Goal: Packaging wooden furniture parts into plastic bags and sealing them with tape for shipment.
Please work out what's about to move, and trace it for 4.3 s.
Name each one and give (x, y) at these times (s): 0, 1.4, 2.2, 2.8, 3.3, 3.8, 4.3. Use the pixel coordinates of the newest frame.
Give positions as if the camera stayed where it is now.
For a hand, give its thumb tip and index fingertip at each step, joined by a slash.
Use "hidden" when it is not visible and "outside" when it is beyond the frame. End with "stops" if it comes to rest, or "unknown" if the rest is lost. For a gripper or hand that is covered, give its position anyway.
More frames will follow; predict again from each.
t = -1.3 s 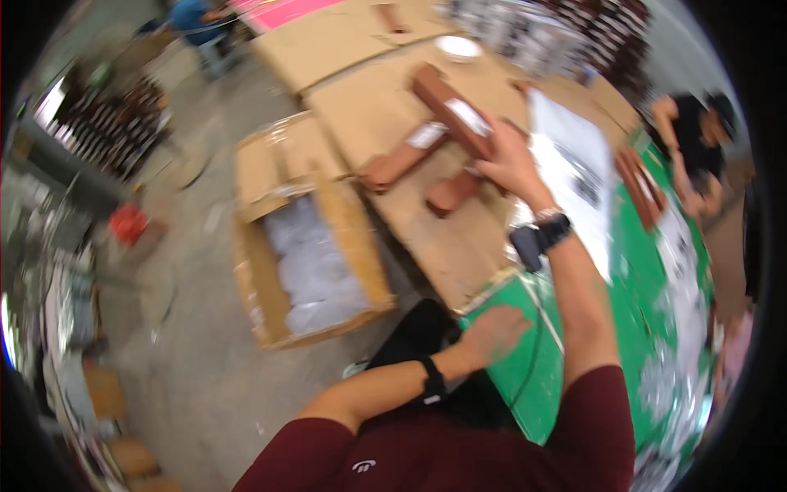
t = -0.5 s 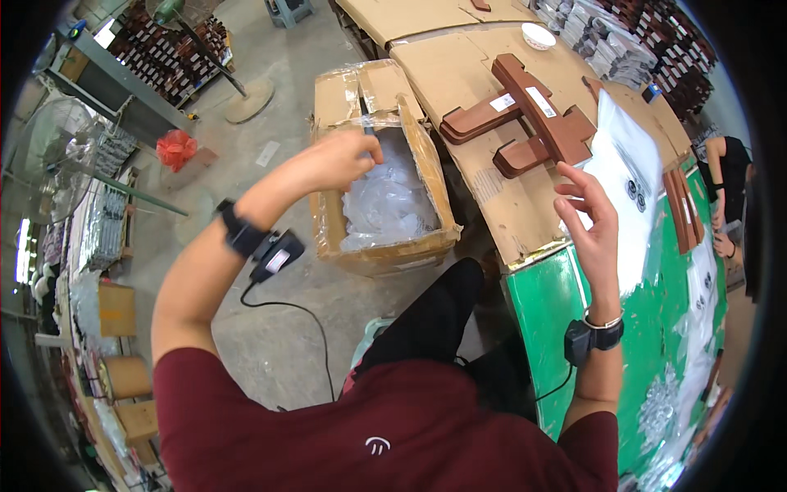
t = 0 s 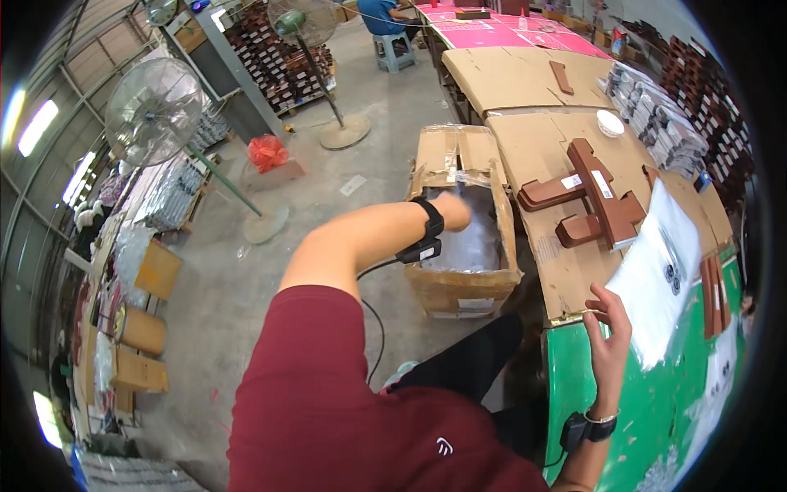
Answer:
brown wooden part with white label: (599, 188) (599, 188) (599, 188) (599, 188) (598, 184) (638, 231) (645, 387)
brown wooden part: (592, 194) (592, 194) (592, 194) (592, 194) (590, 190) (627, 239) (632, 387)
small translucent plastic sheet: (457, 203) (576, 358) (584, 402) (584, 404) (581, 408) (596, 404) (596, 404)
left hand: (451, 227)/(450, 223) (581, 385)/(599, 374) (558, 423)/(602, 392) (560, 412)/(593, 385) (566, 432)/(601, 398) (566, 424)/(606, 397) (559, 412)/(599, 387)
right hand: (589, 316)/(595, 288) (604, 361)/(603, 356) (591, 408)/(615, 393) (616, 274)/(636, 240) (597, 223)/(618, 191) (639, 299)/(663, 251) (601, 440)/(647, 421)

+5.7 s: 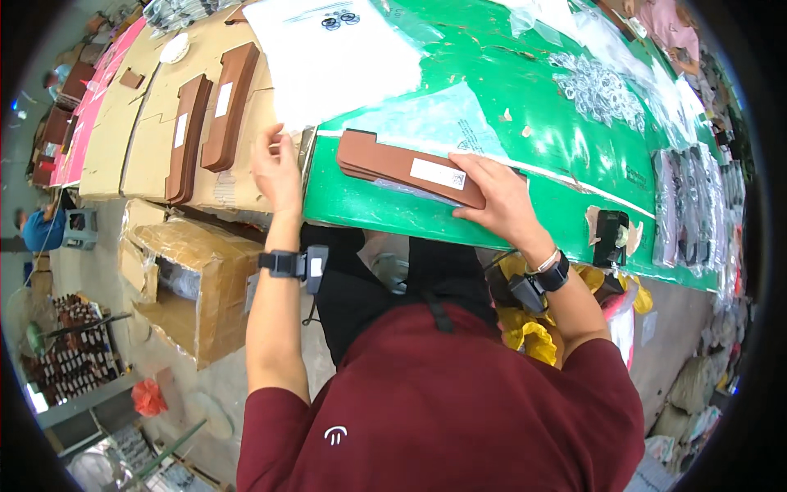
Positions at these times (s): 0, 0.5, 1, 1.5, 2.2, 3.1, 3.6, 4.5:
brown wooden part with white label: (424, 170) (498, 90) (499, 77) (422, 172) (440, 143) stops
small translucent plastic sheet: (437, 133) (445, 138) (432, 188) (416, 204) (434, 167) stops
left hand: (290, 139)/(282, 128) (434, 116)/(428, 91) (409, 223)/(415, 215) (403, 232)/(414, 217) unknown
right hand: (460, 211)/(457, 153) (501, 174)/(526, 120) (511, 169)/(536, 103) (457, 216)/(450, 156) (479, 189)/(481, 135) (349, 247)/(333, 241) (354, 249)/(337, 243) (369, 269)/(355, 260)

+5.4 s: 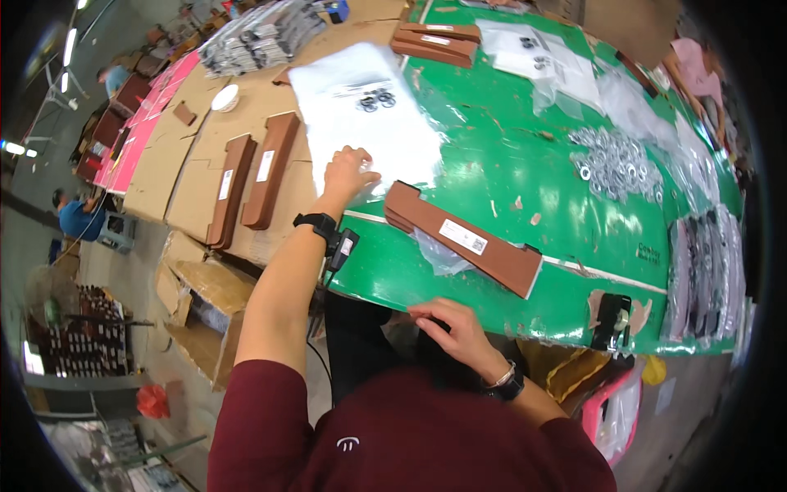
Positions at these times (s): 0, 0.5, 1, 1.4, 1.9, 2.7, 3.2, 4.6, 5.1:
brown wooden part with white label: (462, 237) (462, 237) (462, 237) (462, 237) (462, 237) (462, 237) (457, 234) (418, 247) (437, 237)
clear plastic bag with printed symbols: (366, 121) (370, 119) (324, 204) (331, 225) (337, 211) (327, 233) (296, 204) (407, 204) (423, 220)
left hand: (375, 177)/(367, 163) (348, 118)/(346, 124) (371, 261)/(361, 262) (393, 292)/(368, 284) (363, 265)/(357, 265) (330, 291)/(326, 279) (245, 245)/(249, 232) (432, 325)/(457, 305) (362, 293)/(336, 229)
right hand: (421, 323)/(414, 311) (425, 313)/(418, 303) (400, 251)/(385, 234) (407, 261)/(409, 268) (411, 248)/(416, 238) (404, 247)/(402, 216) (480, 269)/(494, 233) (429, 287)/(421, 266) (431, 272)/(432, 238)

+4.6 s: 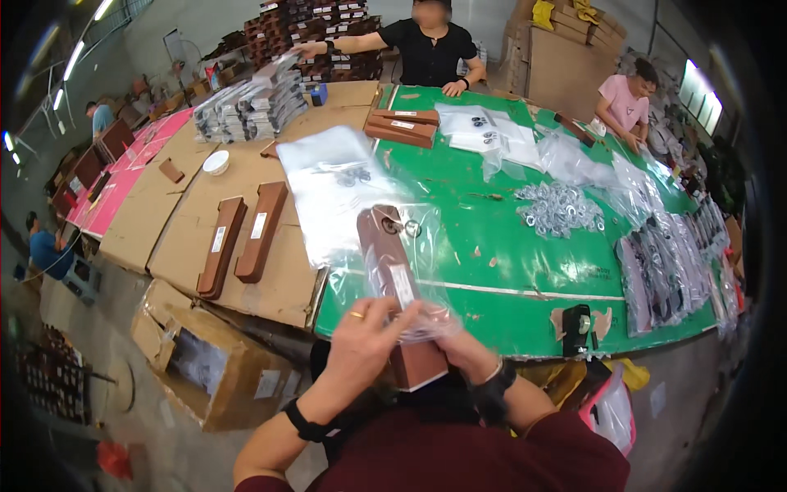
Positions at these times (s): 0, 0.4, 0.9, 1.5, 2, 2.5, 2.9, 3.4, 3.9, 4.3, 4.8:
brown wooden part with white label: (397, 289) (413, 278) (388, 299) (381, 296) (322, 269) (343, 277) (397, 303) (413, 300) stops
small translucent plastic sheet: hidden hidden hidden hidden hidden hidden (398, 292) (415, 287) (417, 289) stops
clear plastic bag with printed symbols: (387, 252) (399, 268) (401, 285) (398, 285) (365, 259) (380, 270) (394, 277) (425, 279) (414, 291) (427, 291) (431, 277)
left hand: (421, 345)/(440, 320) (360, 318)/(333, 269) (373, 248)/(369, 236) (385, 280)/(368, 257) (331, 263)/(327, 250) (350, 276)/(331, 247) (305, 301)/(296, 277) (340, 301)/(344, 293) (353, 307)/(355, 293) (349, 295)/(349, 284) (342, 284)/(340, 285)
right hand: (411, 321)/(400, 308) (412, 305)/(408, 281) (404, 337)/(400, 296) (401, 334)/(403, 290) (496, 288)/(486, 264) (461, 268)/(464, 216) (469, 245)/(463, 239) (502, 258)/(507, 240) (457, 301)/(474, 270) (500, 282)/(510, 269) (519, 269)/(531, 250)

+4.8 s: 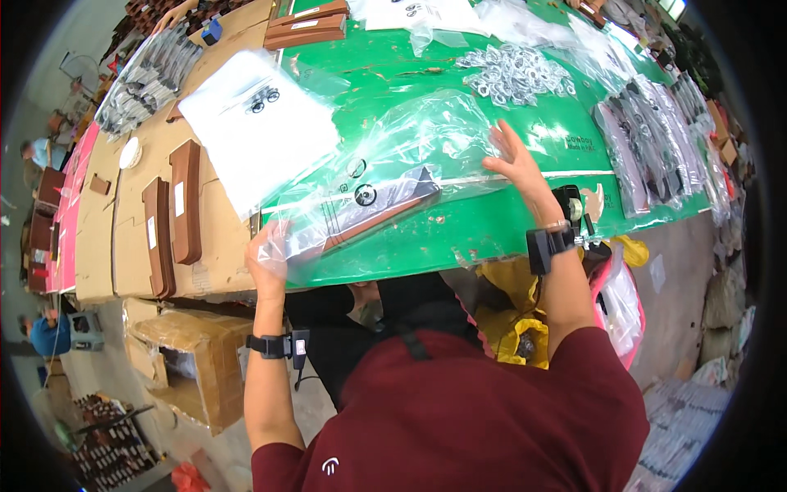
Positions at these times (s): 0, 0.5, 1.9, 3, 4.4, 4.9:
brown wooden part with white label: (360, 224) (352, 225) (353, 235) (342, 239) stops
small packet of metal washers: hidden hidden hidden (497, 91) (493, 156) (409, 171)
left hand: (282, 225)/(284, 225) (271, 245)/(269, 221) (279, 229)/(286, 225) (380, 208)/(378, 184) (472, 148)/(470, 141) (487, 152)/(489, 145)
right hand: (484, 152)/(495, 126) (469, 145)/(461, 126) (445, 105)/(446, 107) (494, 99)/(504, 87) (489, 157)/(492, 154) (440, 156)/(427, 149)

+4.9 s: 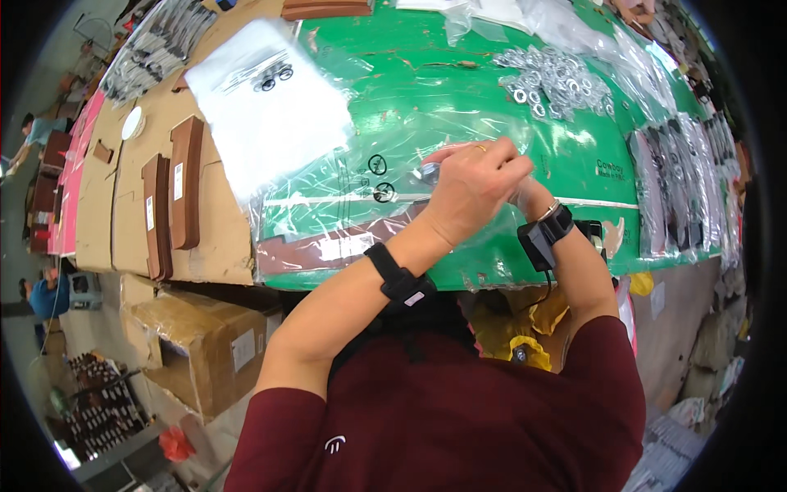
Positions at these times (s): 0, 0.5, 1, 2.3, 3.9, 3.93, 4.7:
clear plastic bag with printed symbols: (381, 197) (384, 206) (400, 210) (422, 182) (357, 219) stops
left hand: (516, 176)/(520, 169) (418, 195)/(426, 180) (410, 211)/(406, 198) (444, 193)/(428, 174) (393, 184)/(383, 149) (391, 185)/(380, 149) (413, 266)/(426, 246)
right hand: (463, 162)/(449, 151) (446, 174)/(424, 160) (530, 171)/(502, 174) (526, 131)/(524, 119) (411, 225)/(420, 209) (408, 226)/(418, 206) (385, 211)/(389, 216)

